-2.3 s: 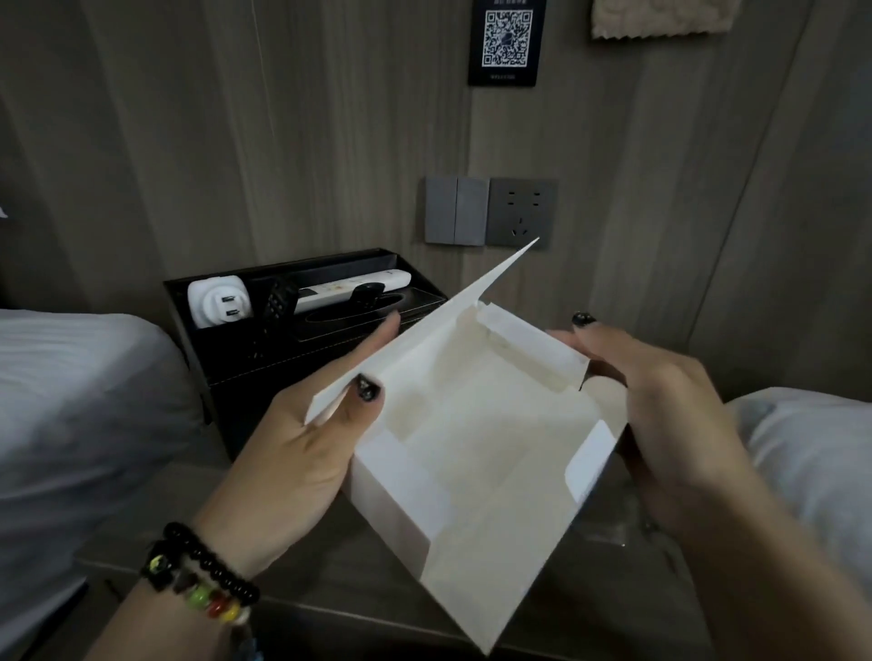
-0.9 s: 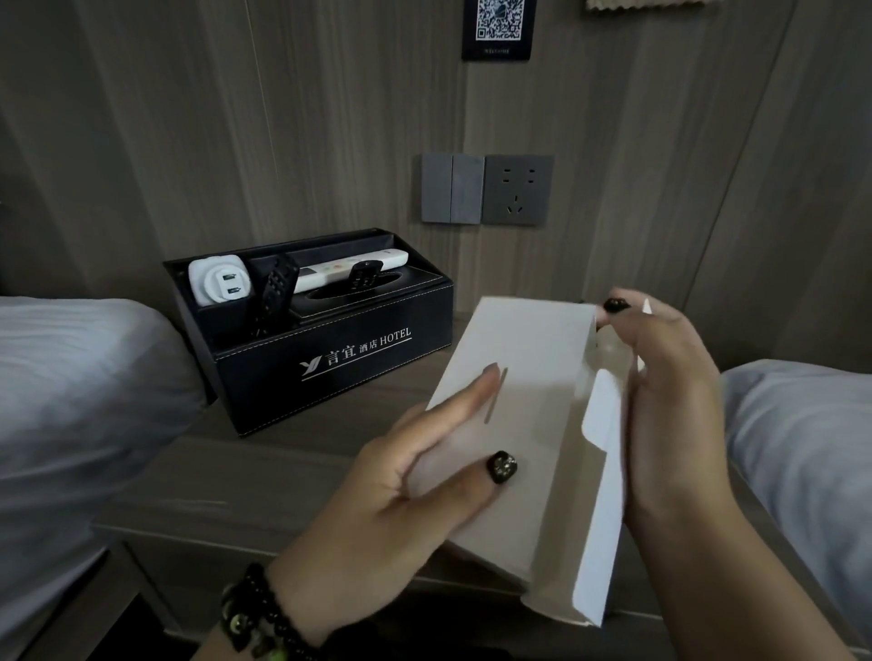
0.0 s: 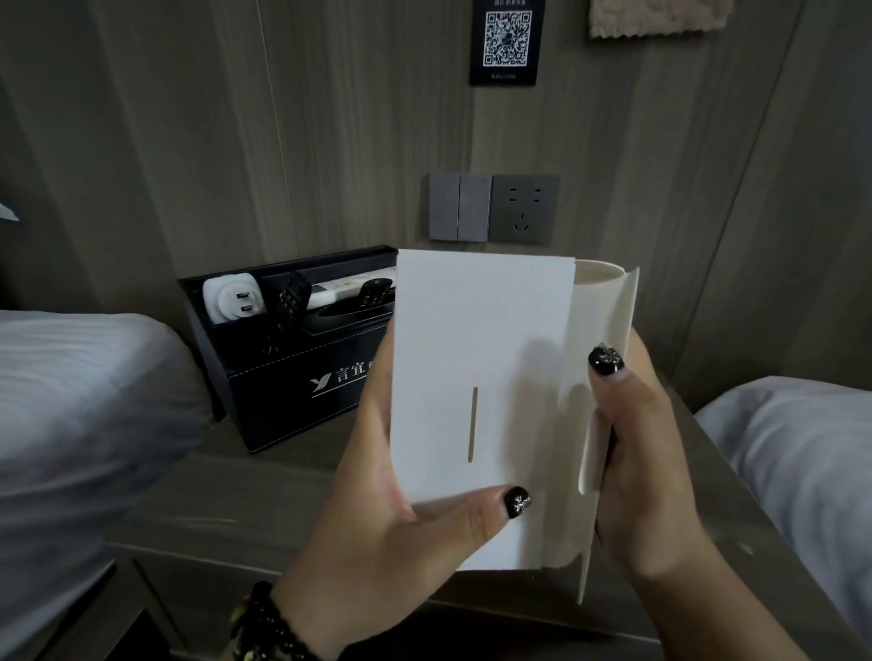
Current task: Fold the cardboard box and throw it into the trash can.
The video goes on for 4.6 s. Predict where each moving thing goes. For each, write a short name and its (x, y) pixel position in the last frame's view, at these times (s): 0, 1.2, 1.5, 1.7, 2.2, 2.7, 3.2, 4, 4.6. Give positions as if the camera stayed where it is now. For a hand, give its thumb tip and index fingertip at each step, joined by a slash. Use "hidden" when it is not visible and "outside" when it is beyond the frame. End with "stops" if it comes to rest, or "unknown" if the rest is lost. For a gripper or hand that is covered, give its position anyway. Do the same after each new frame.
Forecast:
white cardboard box: (501, 412) (442, 409) (439, 415) (432, 415) (421, 411) (449, 400) (458, 397) (442, 402) (351, 454)
left hand: (507, 498)/(435, 319) (438, 387)/(430, 340) (423, 392)/(422, 346) (427, 388)/(421, 342) (434, 396)/(407, 338) (421, 368)/(387, 286) (436, 383)/(385, 287) (415, 395)/(376, 294) (456, 456)/(330, 323)
right hand: (594, 371)/(528, 322) (511, 512)/(492, 329) (511, 475)/(497, 326) (513, 446)/(508, 324) (487, 486)/(484, 349) (503, 394)/(520, 305) (493, 398)/(525, 305) (484, 427)/(511, 331) (472, 461)/(448, 406)

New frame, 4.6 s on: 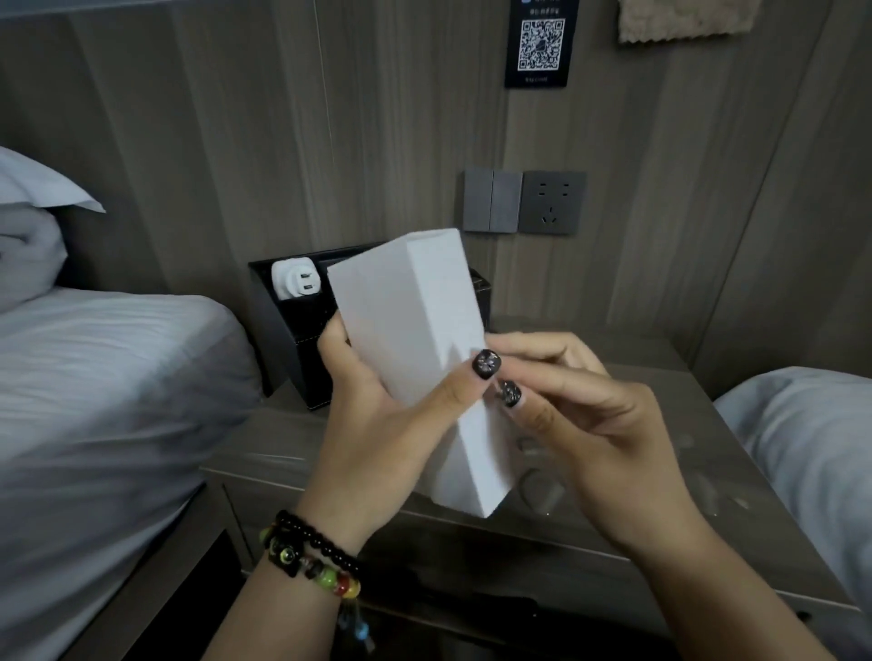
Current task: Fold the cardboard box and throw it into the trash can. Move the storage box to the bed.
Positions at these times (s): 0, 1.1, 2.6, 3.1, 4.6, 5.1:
white cardboard box: (425, 365) outside outside hidden hidden hidden
black hotel storage box: (311, 327) (311, 327) (311, 327) (311, 327) (373, 331) (383, 327)
left hand: (494, 380)/(393, 291) outside outside (276, 432)/(216, 383) (296, 318)/(288, 316) unknown
right hand: (504, 395)/(486, 353) outside outside (428, 531)/(409, 478) (463, 283)/(475, 295) (445, 268)/(462, 285)

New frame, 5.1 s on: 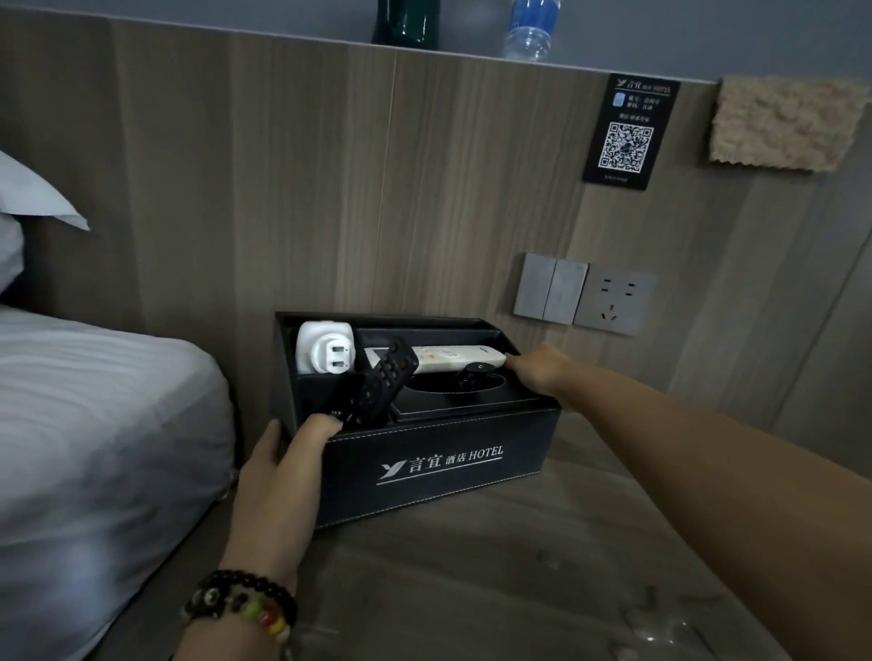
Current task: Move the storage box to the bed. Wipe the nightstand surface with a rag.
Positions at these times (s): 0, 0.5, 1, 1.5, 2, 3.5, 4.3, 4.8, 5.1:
black hotel storage box: (420, 416) (499, 332) outside outside outside outside stops
beige rag: (786, 124) (786, 124) (786, 124) (786, 124) (786, 124) (786, 124) (792, 115) (775, 181) outside
right hand: (498, 355)/(510, 375) (672, 274)/(687, 297) outside unknown

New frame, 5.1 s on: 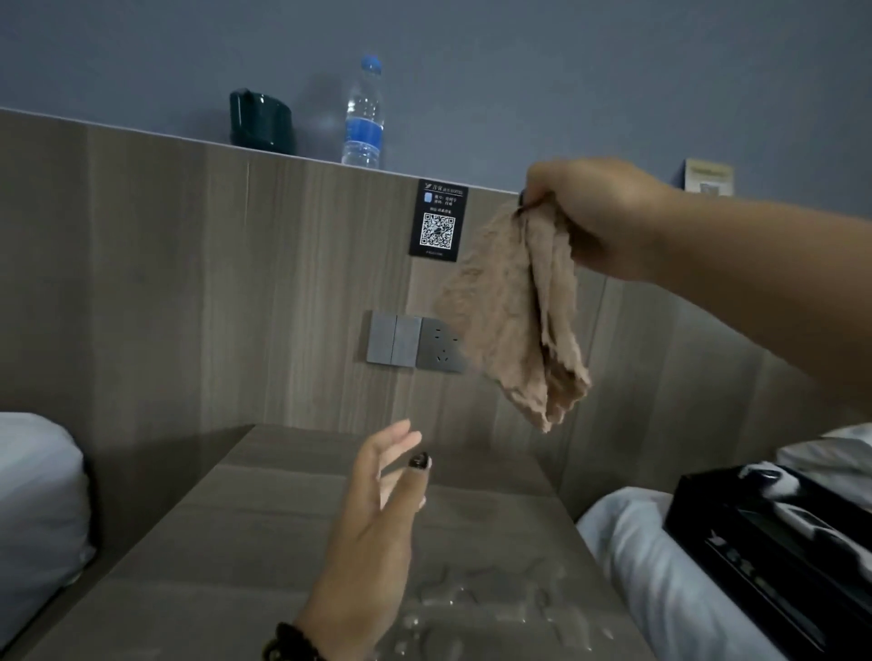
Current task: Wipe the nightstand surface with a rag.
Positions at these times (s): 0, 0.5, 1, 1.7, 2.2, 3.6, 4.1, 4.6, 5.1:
beige rag: (520, 311) (532, 587) outside outside outside (486, 479) (447, 470) (465, 533) (472, 549)
left hand: (426, 449)/(422, 422) (477, 581)/(494, 532) outside/(556, 653) outside/(584, 617) (563, 638)/(490, 585) (393, 550)/(393, 525) (400, 526)/(399, 516) (361, 527)/(363, 535) (343, 561)/(342, 540)
right hand: (524, 201)/(527, 204) (568, 446)/(588, 471) (702, 568)/(707, 602) (680, 623)/(660, 582) outside (485, 472)/(497, 467) (443, 464)/(452, 450) (459, 523)/(457, 502) (484, 538)/(484, 562)

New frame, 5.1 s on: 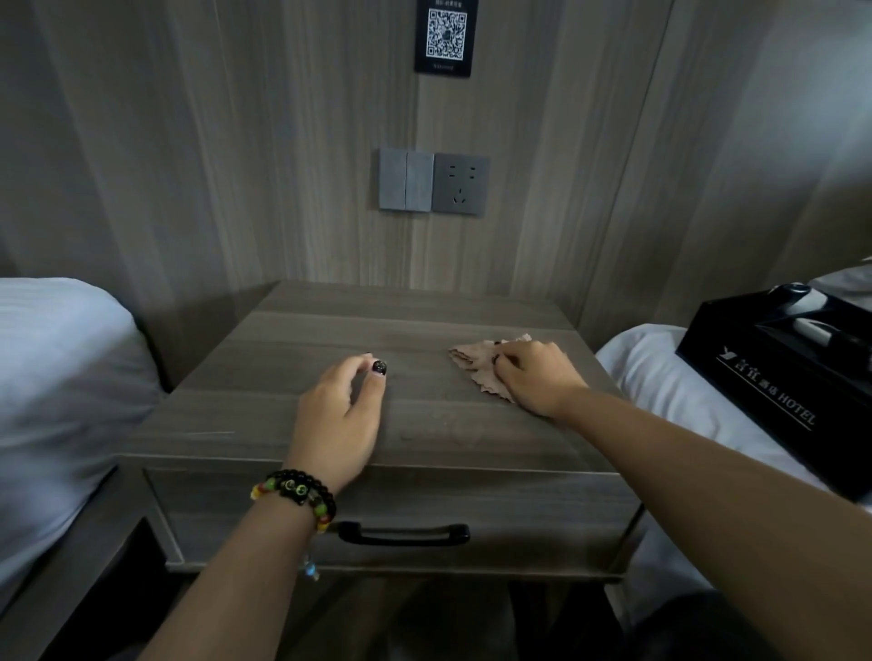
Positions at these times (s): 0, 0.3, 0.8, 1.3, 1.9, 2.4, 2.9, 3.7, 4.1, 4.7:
beige rag: (493, 368) (495, 390) (434, 407) (291, 398) (235, 390) (225, 396) (296, 328) (351, 301) (482, 310) (395, 407)
left hand: (376, 367)/(374, 355) (367, 360)/(370, 354) (239, 344)/(250, 331) (74, 391)/(109, 376) (65, 395)/(116, 380) (62, 402)/(108, 386) (208, 345)/(200, 329) (258, 346)/(238, 320) (269, 358)/(271, 339) (312, 387)/(321, 358)
right hand: (504, 357)/(504, 377) (510, 371)/(512, 401) (392, 402)/(404, 377) (257, 411)/(268, 384) (177, 399)/(178, 379) (190, 405)/(174, 379) (241, 343)/(235, 342) (339, 295)/(343, 294) (467, 305)/(473, 303) (388, 415)/(368, 384)

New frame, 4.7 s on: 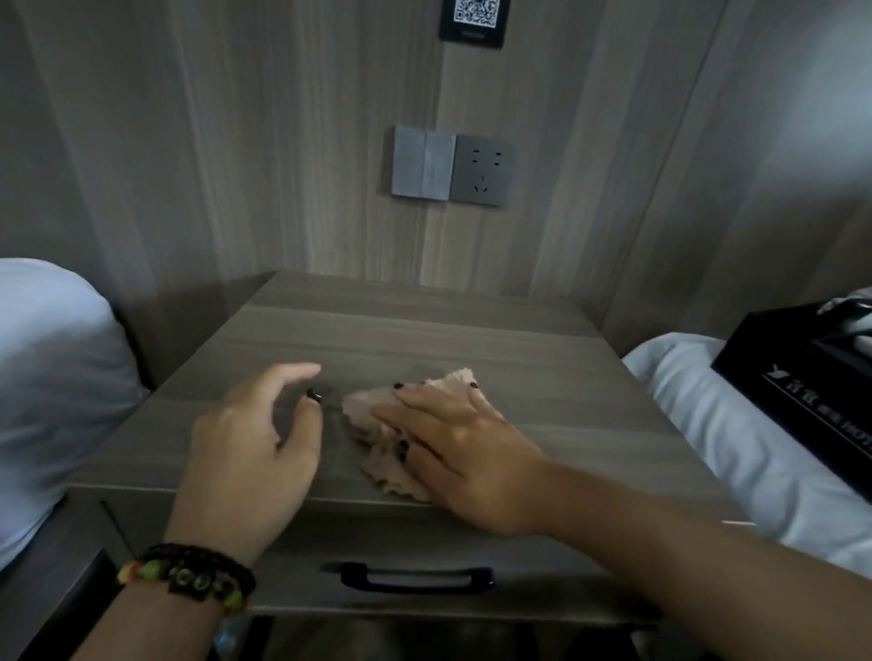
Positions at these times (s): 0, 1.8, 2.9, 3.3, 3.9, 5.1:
beige rag: (413, 429) (532, 308) (480, 378) (482, 309) (426, 380) (206, 423)
left hand: (314, 404)/(327, 368) (466, 421)/(454, 405) (299, 391)/(294, 378) (294, 391)/(291, 386) (293, 397)/(298, 390) outside
right hand: (406, 441)/(379, 398) (513, 305)/(511, 294) (477, 380)/(453, 355) (468, 303)/(469, 298) (411, 389)/(385, 364) (129, 460)/(120, 414)

